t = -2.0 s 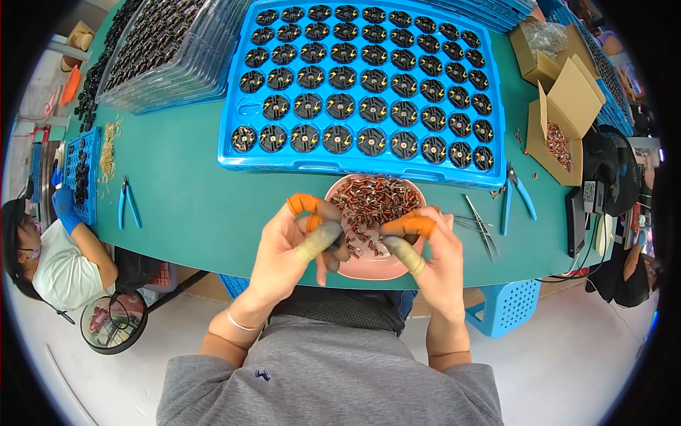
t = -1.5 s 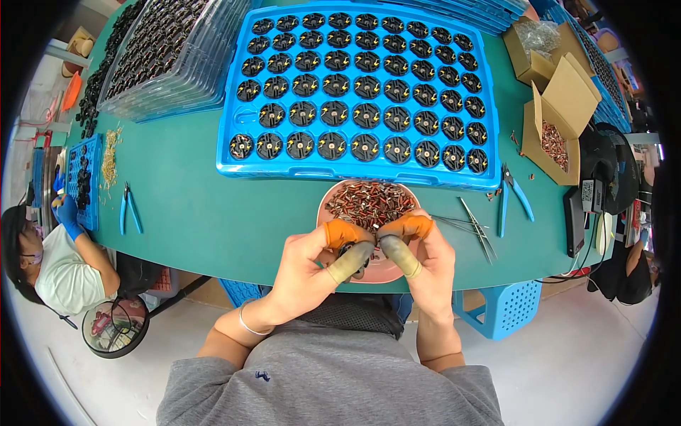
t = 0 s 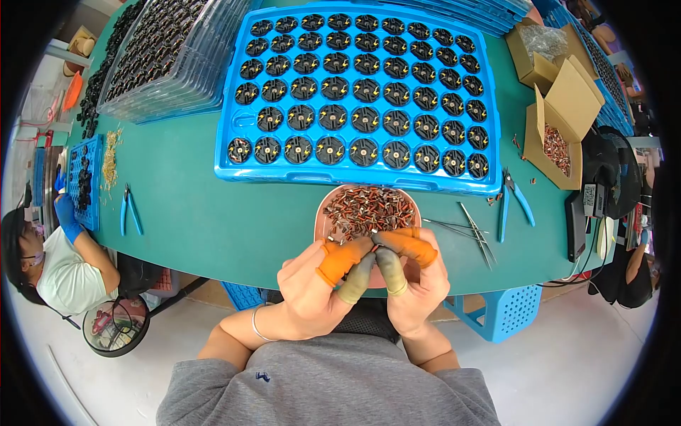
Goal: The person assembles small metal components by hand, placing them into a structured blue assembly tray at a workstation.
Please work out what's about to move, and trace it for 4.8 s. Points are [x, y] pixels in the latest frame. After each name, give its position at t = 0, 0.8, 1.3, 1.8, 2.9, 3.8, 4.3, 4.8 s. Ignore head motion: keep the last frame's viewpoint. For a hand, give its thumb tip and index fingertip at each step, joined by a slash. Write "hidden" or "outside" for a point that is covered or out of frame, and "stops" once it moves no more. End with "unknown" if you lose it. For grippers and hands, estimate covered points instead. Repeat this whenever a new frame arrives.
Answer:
round black plastic motor end cap: hidden [360, 250] [369, 232] [368, 232] [359, 229] [365, 244] [370, 235] [371, 234]
small copper brush arm: [375, 239] [388, 235] [385, 243] [377, 243] [369, 241] hidden hidden hidden
left hand: [367, 256]/[361, 242] [371, 259]/[371, 229] [364, 258]/[362, 206] [364, 258]/[362, 212] [355, 247]/[355, 207] [360, 258]/[362, 216] [365, 254]/[366, 215] [373, 250]/[365, 214]
right hand: [374, 253]/[384, 235] [393, 240]/[403, 227] [391, 245]/[395, 230] [385, 247]/[391, 231] [374, 249]/[387, 236] [376, 260]/[390, 234] [380, 248]/[392, 223] [381, 247]/[395, 219]

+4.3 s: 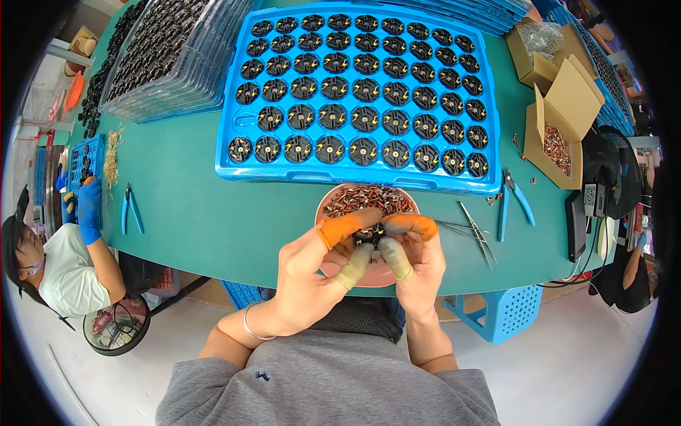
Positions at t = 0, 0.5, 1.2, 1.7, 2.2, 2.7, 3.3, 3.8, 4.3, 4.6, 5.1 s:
left hand: [364, 253]/[366, 214] [373, 249]/[364, 213] [366, 247]/[364, 207] [364, 252]/[361, 217] [365, 254]/[359, 214] [363, 246]/[359, 204] [366, 251]/[354, 217] [365, 249]/[352, 205] [363, 247]/[353, 210] [362, 248]/[349, 213] [366, 248]/[356, 212]
right hand: [380, 247]/[391, 222] [380, 246]/[395, 218] [388, 243]/[394, 219] [383, 252]/[398, 218] [391, 254]/[399, 222] [394, 250]/[403, 230] [384, 250]/[399, 233] [382, 252]/[398, 232] [378, 251]/[397, 238] [377, 249]/[395, 241] [391, 246]/[409, 228]

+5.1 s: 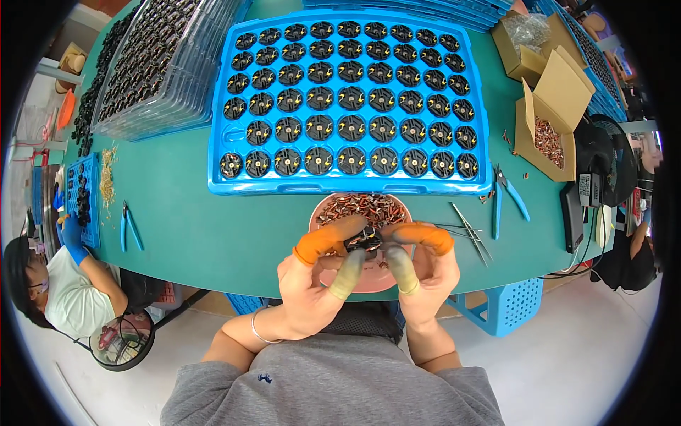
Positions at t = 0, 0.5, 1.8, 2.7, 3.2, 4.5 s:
round black plastic motor end cap: [363, 240] [366, 234] [362, 232] [228, 136] stops
round black plastic motor end cap: [234, 108] [234, 108] [234, 108] [234, 108] [236, 109] [310, 241]
left hand: [360, 256]/[347, 222] [363, 252]/[355, 212] [353, 253]/[350, 209] [220, 153]/[234, 124] [227, 113]/[224, 99] [309, 242]/[321, 222]
right hand: [384, 253]/[401, 235] [398, 240]/[393, 221] [371, 244]/[386, 227] outside/[510, 423] outside/[519, 423] [378, 248]/[377, 232]

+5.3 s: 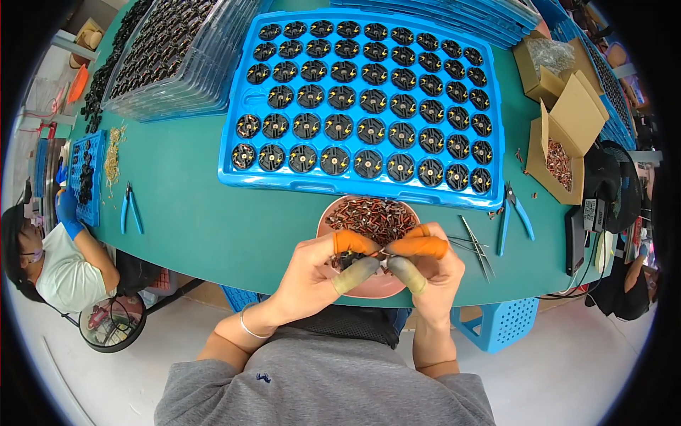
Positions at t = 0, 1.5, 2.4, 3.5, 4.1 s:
round black plastic motor end cap: [349, 260] [347, 262] [373, 240] [365, 237] [366, 239]
left hand: [372, 271]/[375, 252] [373, 260]/[367, 248] [368, 264]/[366, 219] [364, 253]/[364, 212] [362, 253]/[359, 216]

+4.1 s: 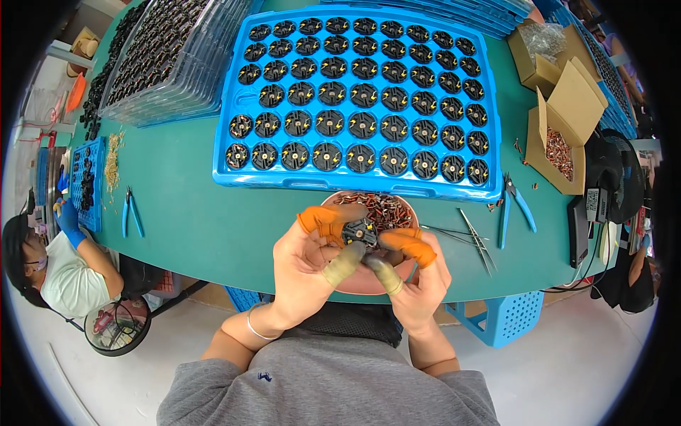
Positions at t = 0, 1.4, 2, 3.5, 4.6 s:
round black plastic motor end cap: [360, 234] [368, 243] [370, 238] [375, 236] [378, 236]
left hand: [356, 249]/[351, 212] [368, 262]/[360, 217] [363, 260]/[363, 219] [374, 254]/[366, 221] [371, 257]/[365, 218]
right hand: [373, 254]/[390, 241] [380, 267]/[396, 245] [379, 259]/[395, 239] [387, 254]/[410, 234] [399, 258]/[407, 239]

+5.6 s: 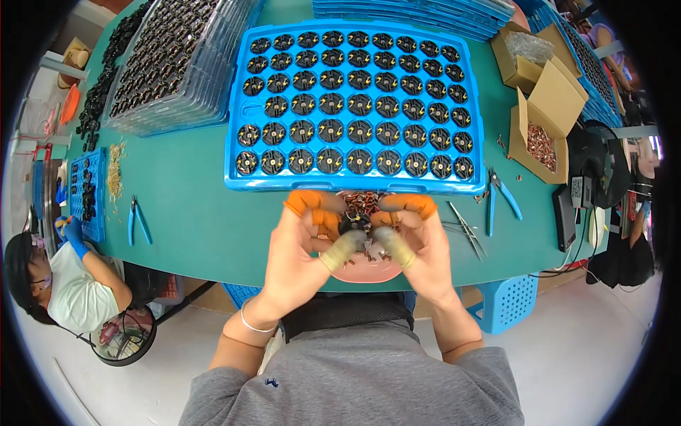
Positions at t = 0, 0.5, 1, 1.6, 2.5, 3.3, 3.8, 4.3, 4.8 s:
round black plastic motor end cap: [354, 223] [330, 234] [336, 259] [339, 246] [346, 250] [349, 258] [344, 257] hidden hidden
small copper brush arm: hidden hidden [372, 243] [368, 241] [374, 241] [378, 241] [378, 249] [384, 250] [388, 253]
left hand: [355, 236]/[337, 187] [339, 244]/[342, 220] [343, 243]/[347, 231] [352, 251]/[351, 232] [366, 255]/[365, 244] [374, 254]/[371, 237] [367, 260]/[368, 245] [373, 260]/[374, 244] [366, 266]/[379, 250]
right hand: [380, 236]/[392, 203] [373, 260]/[377, 248] [380, 254]/[387, 241] [377, 250]/[384, 236] [380, 248]/[383, 232] [381, 248]/[387, 232] [378, 251]/[390, 239] [381, 256]/[396, 240] [388, 259]/[402, 246]

